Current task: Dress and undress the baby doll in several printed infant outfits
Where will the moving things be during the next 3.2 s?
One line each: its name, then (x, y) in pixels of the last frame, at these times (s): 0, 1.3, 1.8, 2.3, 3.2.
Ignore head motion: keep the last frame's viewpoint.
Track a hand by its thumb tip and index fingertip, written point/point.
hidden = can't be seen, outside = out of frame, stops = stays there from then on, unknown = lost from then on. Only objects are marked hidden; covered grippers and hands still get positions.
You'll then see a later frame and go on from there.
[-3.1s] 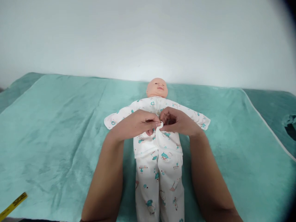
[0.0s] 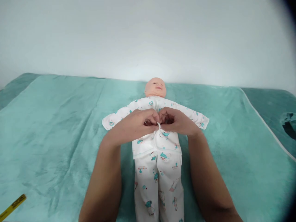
right hand: (160, 127)/(159, 122) (159, 122)/(163, 128) (161, 128)/(160, 128) (159, 130)/(158, 123) (155, 129)/(162, 124)

